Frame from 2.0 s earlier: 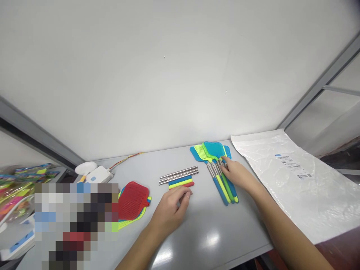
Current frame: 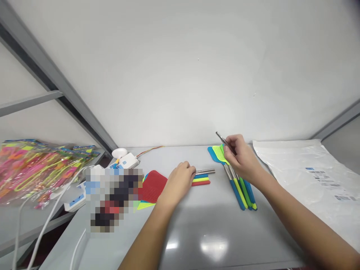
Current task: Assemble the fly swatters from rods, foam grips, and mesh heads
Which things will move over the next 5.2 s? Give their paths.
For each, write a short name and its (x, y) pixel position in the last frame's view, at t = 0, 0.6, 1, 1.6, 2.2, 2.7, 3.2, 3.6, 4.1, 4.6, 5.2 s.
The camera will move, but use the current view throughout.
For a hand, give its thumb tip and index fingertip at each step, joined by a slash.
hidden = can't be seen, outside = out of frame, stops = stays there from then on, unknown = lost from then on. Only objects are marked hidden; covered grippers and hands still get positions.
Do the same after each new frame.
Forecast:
telescopic metal rod: (226, 143) (215, 170) (207, 172) (215, 169) (231, 159) (217, 172) (215, 176) (217, 170) (226, 174) (222, 181) (200, 191)
red foam grip: (200, 183) (200, 183) (200, 183) (203, 193) (201, 189) (200, 189) (202, 192) (201, 183) (180, 201) (200, 208) (194, 206)
blue foam grip: (201, 176) (201, 176) (201, 176) (203, 171) (217, 155) (205, 172) (201, 182) stops
yellow-green foam grip: (200, 179) (200, 179) (200, 179) (199, 187) stops
left hand: (194, 172)/(196, 177) (194, 179)/(196, 181) (194, 182)/(196, 185) (200, 190)/(198, 187) (202, 190)/(199, 187) (196, 180)/(193, 179) (196, 194)/(193, 192) (196, 185)/(196, 187) (168, 187)/(174, 191) (205, 207)/(204, 216) (200, 205)/(199, 216)
right hand: (224, 148)/(224, 146) (212, 172)/(217, 179) (205, 176)/(206, 179) (214, 174)/(215, 174) (224, 163)/(226, 165) (214, 176)/(216, 176) (210, 180)/(210, 178) (213, 172)/(213, 175) (218, 168)/(214, 176) (225, 154)/(222, 176) (196, 168)/(204, 188)

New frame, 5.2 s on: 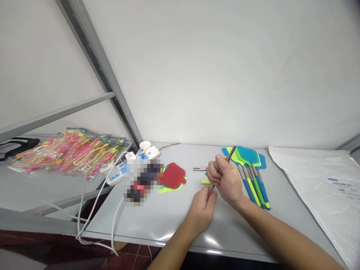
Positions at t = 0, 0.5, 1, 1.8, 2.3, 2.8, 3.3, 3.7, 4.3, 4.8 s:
telescopic metal rod: (223, 168) (211, 178) (209, 180) (206, 182) (221, 185) (216, 180) (203, 177) (199, 177) (186, 176) (156, 194)
red foam grip: (210, 192) hidden hidden hidden (205, 196) (196, 196) (186, 193) (183, 197) (176, 200) (153, 227)
left hand: (215, 191)/(214, 200) (213, 188)/(219, 182) (213, 192)/(220, 183) (211, 193)/(219, 183) (211, 194)/(214, 197) (181, 202)/(180, 217) (174, 197)/(174, 210) (169, 206)/(172, 217) (175, 206)/(176, 218) (154, 199)/(160, 212)
right hand: (218, 155)/(223, 172) (198, 172)/(198, 179) (201, 169)/(203, 186) (198, 172)/(202, 186) (214, 169)/(215, 189) (220, 159)/(217, 169) (209, 159)/(205, 168) (201, 159)/(200, 168) (184, 157)/(183, 170) (165, 175)/(173, 165)

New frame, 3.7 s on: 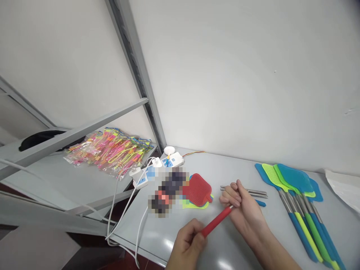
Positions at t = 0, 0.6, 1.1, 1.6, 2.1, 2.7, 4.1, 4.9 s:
telescopic metal rod: (236, 201) (223, 200) (184, 210) (194, 206) (237, 217) (239, 218) (250, 219) (254, 225)
red foam grip: (215, 222) (210, 228) (182, 252) (190, 247) hidden hidden hidden outside
red mesh swatter head: (197, 190) (197, 190) (196, 191) (205, 182) (265, 188) (265, 191) (273, 190) (268, 191)
left hand: (201, 232)/(201, 243) (210, 236)/(210, 251) (182, 216)/(188, 234) (192, 215)/(200, 224) (232, 224)/(237, 226) (233, 225)/(239, 228) (250, 228)/(250, 239) (255, 230)/(259, 249)
right hand: (238, 178)/(236, 189) (220, 175)/(219, 191) (192, 188)/(199, 176) (205, 173)/(209, 177) (284, 187)/(276, 182) (285, 193)/(278, 186) (289, 193)/(281, 183) (265, 209)/(269, 217)

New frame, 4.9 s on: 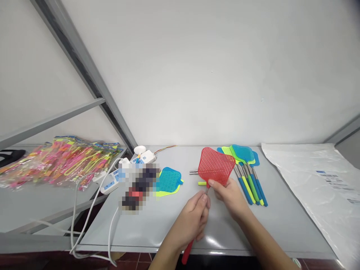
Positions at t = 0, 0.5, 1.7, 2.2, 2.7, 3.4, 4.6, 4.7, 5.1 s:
telescopic metal rod: (206, 193) (216, 183) (234, 165) (257, 163) (260, 160) (267, 171) (264, 178) (266, 180) (267, 186)
red foam grip: (188, 249) (184, 258) hidden hidden hidden (179, 191) (177, 195) (178, 194) (193, 197)
red mesh swatter head: (216, 166) (235, 145) (280, 106) outside outside outside (343, 154) (346, 157) (351, 158)
left hand: (206, 196)/(210, 208) (208, 201)/(210, 216) (207, 207)/(206, 223) (202, 207)/(201, 223) (202, 197)/(201, 210) (182, 186)/(177, 184) (179, 189)/(178, 197) (180, 188)/(179, 197) (194, 191)/(194, 201)
right hand: (211, 178)/(216, 184) (221, 164)/(217, 175) (233, 156)/(230, 165) (257, 155)/(249, 165) (246, 161)/(240, 170) (259, 168)/(249, 173) (265, 169)/(253, 176) (260, 170)/(251, 179) (221, 181)/(206, 178)

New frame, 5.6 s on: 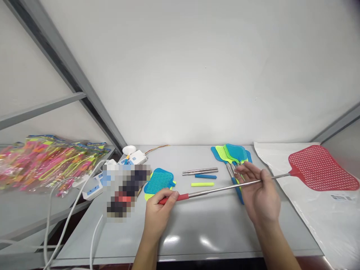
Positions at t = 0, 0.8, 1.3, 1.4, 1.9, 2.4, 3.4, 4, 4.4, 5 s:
telescopic metal rod: (239, 185) (206, 189) (220, 175) (212, 165) (232, 163) (236, 164) (235, 168) stops
red foam grip: (174, 199) (182, 197) (214, 189) (218, 189) (236, 173) (241, 175) (242, 183) (242, 185) stops
red mesh swatter head: (322, 168) (245, 176) (236, 147) (208, 139) (229, 148) (231, 147) (230, 152) stops
yellow-green foam grip: (202, 184) (202, 184) (202, 184) (202, 184) (202, 184) (202, 184) (202, 184) (202, 184) (203, 187) (188, 194)
telescopic metal rod: (200, 170) (200, 170) (200, 170) (200, 170) (200, 170) (200, 170) (200, 170) (200, 170) (197, 173) (216, 161)
left hand: (177, 192)/(177, 199) (181, 191)/(181, 199) (213, 196)/(218, 204) (220, 189)/(223, 191) (237, 175)/(236, 183) (245, 178)/(241, 188) (249, 200)/(247, 189) (194, 196)/(193, 189) (193, 195)/(194, 188) (184, 188)/(185, 185)
right hand: (264, 170)/(246, 164) (253, 176)/(249, 166) (219, 187)/(215, 173) (219, 188)/(216, 176) (263, 172)/(257, 175) (252, 176)/(249, 181) (250, 179)/(249, 182) (223, 178)/(221, 177) (192, 171)/(192, 174) (210, 159)/(205, 157)

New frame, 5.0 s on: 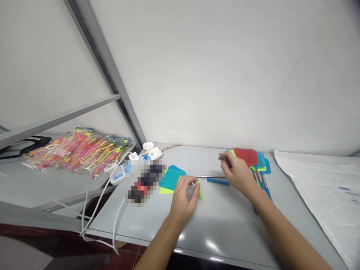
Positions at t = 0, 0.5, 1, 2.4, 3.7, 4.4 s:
yellow-green foam grip: (200, 192) (199, 184) (202, 188) (202, 195) (171, 191) (175, 187)
telescopic metal rod: (231, 164) (226, 183) (226, 174) (207, 182) (173, 172) (182, 176)
yellow-green mesh swatter head: (166, 191) (166, 191) (166, 191) (166, 191) (166, 191) (199, 190)
left hand: (197, 185)/(198, 182) (200, 187)/(204, 182) (204, 191)/(203, 189) (204, 194)/(207, 194) (172, 189)/(174, 195) (173, 189)/(175, 183)
right hand: (224, 161)/(220, 158) (215, 180)/(212, 180) (217, 166)/(214, 172) (197, 178)/(202, 189) (189, 182)/(189, 182) (215, 189)/(217, 193)

